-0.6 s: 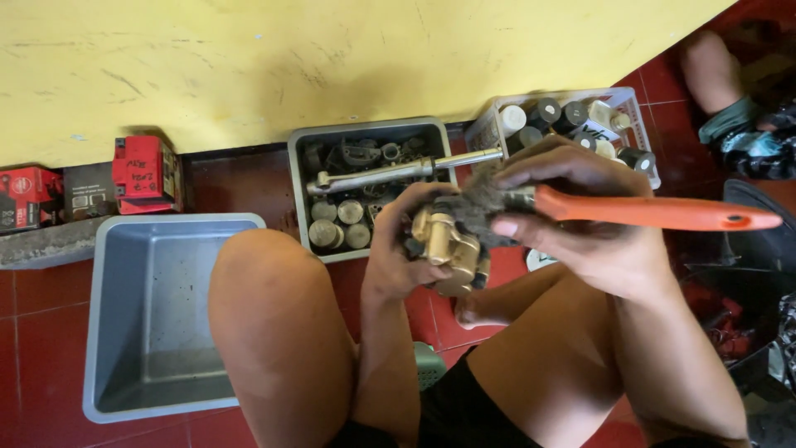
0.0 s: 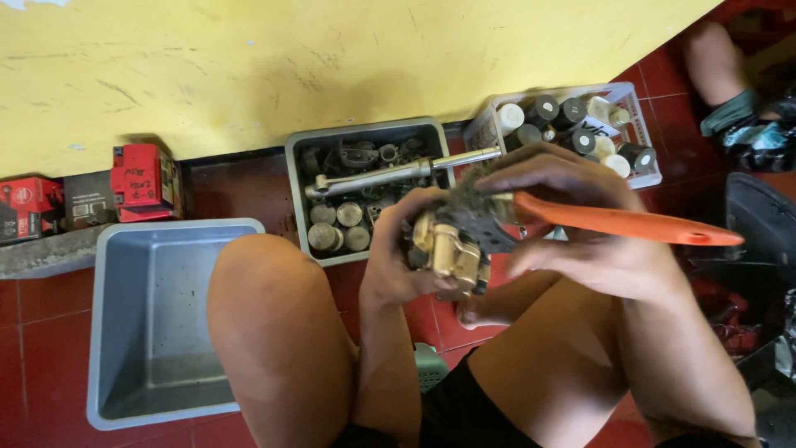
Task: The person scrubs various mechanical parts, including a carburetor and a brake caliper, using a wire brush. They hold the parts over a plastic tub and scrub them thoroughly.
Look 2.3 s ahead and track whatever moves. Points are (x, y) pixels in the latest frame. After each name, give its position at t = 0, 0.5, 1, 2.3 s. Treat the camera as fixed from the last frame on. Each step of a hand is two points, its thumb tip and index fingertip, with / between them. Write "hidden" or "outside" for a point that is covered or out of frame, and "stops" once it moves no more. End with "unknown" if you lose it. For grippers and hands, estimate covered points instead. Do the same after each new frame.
gold and black brake caliper: (453, 246) (450, 228) (432, 222) (433, 219)
orange-handled brush: (595, 219) (599, 211) (558, 172) (550, 191)
left hand: (456, 283)/(454, 198) (440, 231)/(451, 166) (410, 216)/(414, 181) (396, 201)/(429, 188)
right hand: (508, 263)/(488, 189) (469, 200)/(494, 171) (452, 199)/(488, 191) (466, 193)/(487, 184)

